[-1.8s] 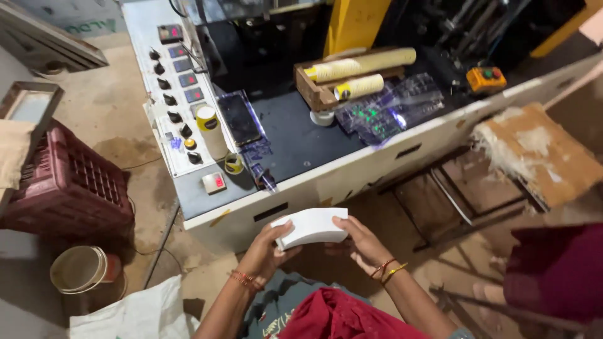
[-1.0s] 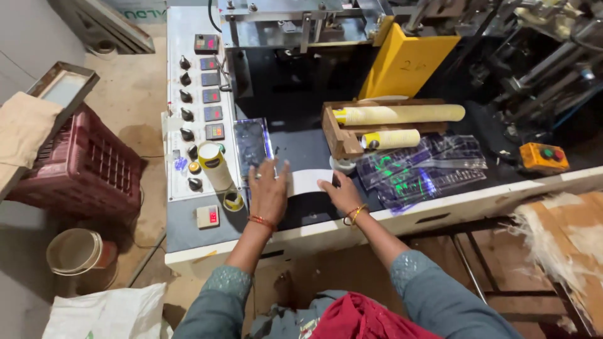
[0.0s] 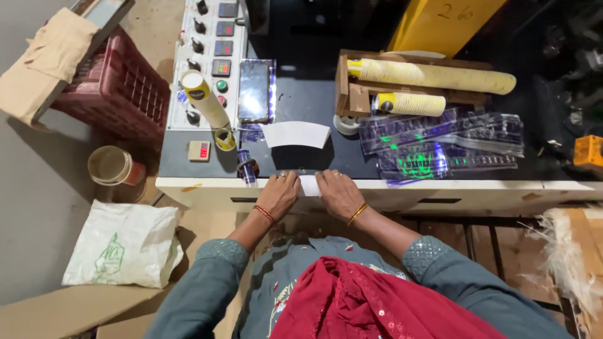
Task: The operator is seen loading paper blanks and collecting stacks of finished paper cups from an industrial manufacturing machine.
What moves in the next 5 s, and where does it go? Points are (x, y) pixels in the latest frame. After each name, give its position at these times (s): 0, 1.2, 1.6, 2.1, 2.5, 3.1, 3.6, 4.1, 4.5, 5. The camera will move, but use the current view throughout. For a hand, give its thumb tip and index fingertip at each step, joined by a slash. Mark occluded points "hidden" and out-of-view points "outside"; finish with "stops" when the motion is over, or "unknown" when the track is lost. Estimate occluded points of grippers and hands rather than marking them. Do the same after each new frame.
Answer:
stack of white paper cup blanks: (309, 186) (380, 130) stops
left hand: (293, 190)/(293, 184) (291, 181)/(292, 171) (298, 182)/(300, 174) (277, 137)/(275, 125) (298, 180)/(297, 175) (304, 177)/(306, 168) (280, 140)/(279, 126) (303, 186)/(305, 173) (302, 168)/(306, 153) (282, 135)/(279, 126)
right hand: (323, 195)/(319, 177) (325, 188)/(319, 162) (335, 188)/(332, 175) (381, 161)/(399, 141) (329, 193)/(321, 165) (348, 191)/(345, 173) (376, 163)/(395, 138) (337, 193)/(331, 171) (355, 182)/(357, 167) (375, 162)/(396, 138)

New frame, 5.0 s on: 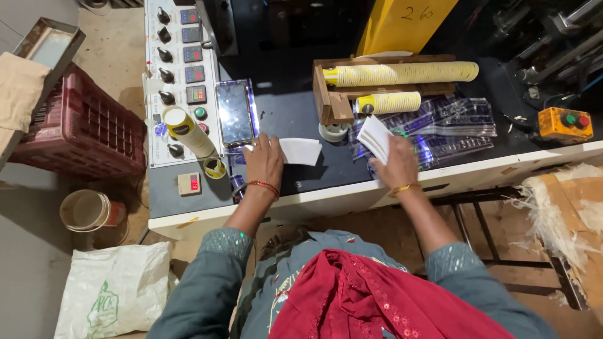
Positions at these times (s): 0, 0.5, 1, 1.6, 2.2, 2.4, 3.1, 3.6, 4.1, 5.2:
stack of white paper cup blanks: (378, 143) (378, 143) (378, 143) (378, 143) (378, 143) (378, 143) (378, 143) (378, 143) (378, 143) (384, 120)
left hand: (275, 153)/(271, 143) (304, 201)/(303, 190) (272, 155)/(270, 136) (299, 192)/(297, 185) (300, 189)/(302, 179) (274, 157)/(273, 138) (300, 199)/(298, 191) (296, 178)/(297, 162) (269, 157)/(267, 149) (365, 140)/(370, 129)
right hand: (369, 167)/(386, 142) (335, 202)/(327, 184) (377, 163)/(393, 144) (332, 200)/(326, 173) (343, 194)/(340, 182) (379, 162)/(389, 150) (333, 201)/(325, 178) (345, 188)/(345, 173) (378, 160)/(394, 137) (388, 162)/(394, 137)

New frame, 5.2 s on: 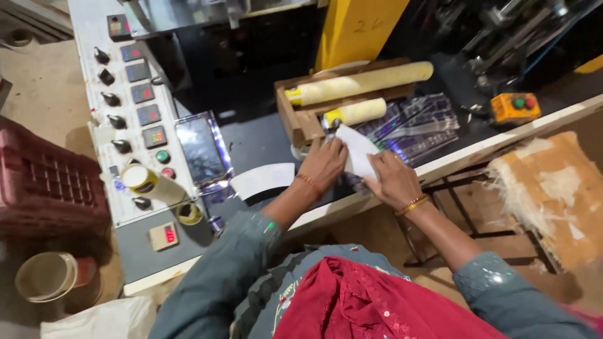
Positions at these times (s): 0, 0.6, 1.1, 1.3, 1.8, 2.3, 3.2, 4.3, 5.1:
stack of white paper cup blanks: (357, 153) (388, 151) (378, 155) (378, 149) (421, 114) (475, 64) (459, 127) (391, 151) (386, 158)
left hand: (339, 162)/(342, 150) (366, 156)/(379, 125) (357, 176)/(359, 143) (356, 171)/(355, 146) (402, 153)/(380, 122) (450, 89)/(424, 56) (436, 141)/(455, 105) (378, 171)/(369, 151) (381, 191)/(371, 143)
right hand: (366, 181)/(367, 156) (375, 162)/(376, 153) (383, 171)/(374, 138) (387, 168)/(373, 137) (415, 137)/(431, 106) (472, 138)/(495, 117) (440, 169)/(445, 134) (393, 169)/(381, 142) (391, 172)/(375, 146)

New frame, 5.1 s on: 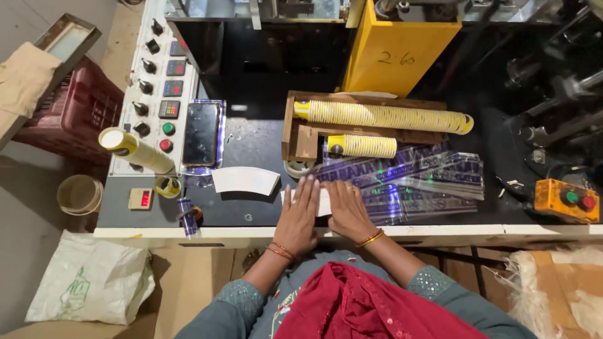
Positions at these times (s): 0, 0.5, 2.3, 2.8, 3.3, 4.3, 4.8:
stack of white paper cup blanks: (320, 202) (317, 197) outside outside outside hidden hidden
left hand: (314, 229)/(315, 181) (300, 209)/(302, 182) outside outside (217, 55)/(218, 32) (230, 183)/(228, 171) (242, 230)/(243, 225)

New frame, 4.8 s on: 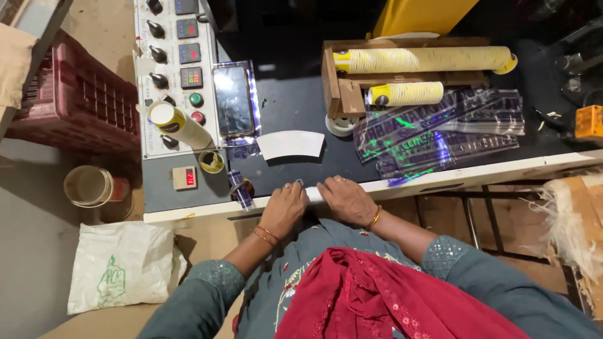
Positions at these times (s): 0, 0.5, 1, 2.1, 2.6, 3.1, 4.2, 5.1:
stack of white paper cup blanks: (313, 194) (387, 151) (395, 158) (390, 155) stops
left hand: (299, 201)/(298, 195) (274, 151)/(271, 138) (290, 177)/(287, 160) (275, 158)/(275, 142) (272, 158)/(270, 143) (274, 161)/(273, 146) (287, 176)/(283, 164) (290, 170)/(292, 152)
right hand: (329, 201)/(322, 185) (386, 174)/(400, 160) (331, 193)/(330, 158) (390, 174)/(404, 156) unknown

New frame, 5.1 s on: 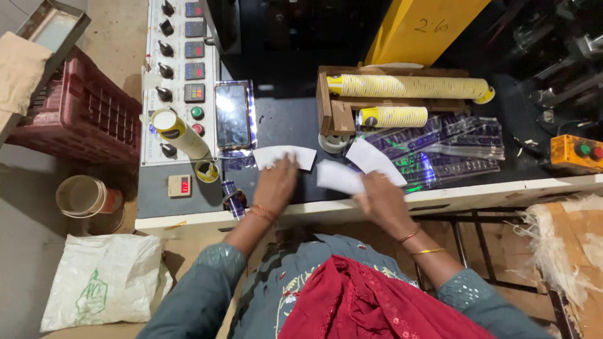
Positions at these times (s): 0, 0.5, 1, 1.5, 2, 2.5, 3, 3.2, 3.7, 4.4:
stack of white paper cup blanks: (285, 156) (291, 160) (287, 157) (287, 157) (295, 166) (316, 203) (330, 195) (369, 154) hidden hidden
stack of white paper cup blanks: (376, 160) (374, 156) (379, 160) (379, 160) (379, 160) (379, 160) (379, 160) (376, 155) (399, 165) (390, 150)
left hand: (286, 176)/(288, 160) (272, 173)/(274, 162) (303, 213)/(302, 201) (311, 206)/(309, 202) (277, 176)/(278, 163) (301, 210)/(301, 192) (315, 201)/(314, 198) (346, 169)/(348, 162) (370, 174)/(389, 142) (359, 170)/(364, 145)
right hand: (355, 200)/(357, 180) (360, 182)/(371, 155) (337, 214)/(330, 192) (346, 215)/(343, 202) (370, 186)/(383, 160) (330, 212)/(323, 189) (343, 202)/(339, 188) (368, 185)/(373, 162) (377, 173)/(389, 159) (386, 172)/(378, 140)

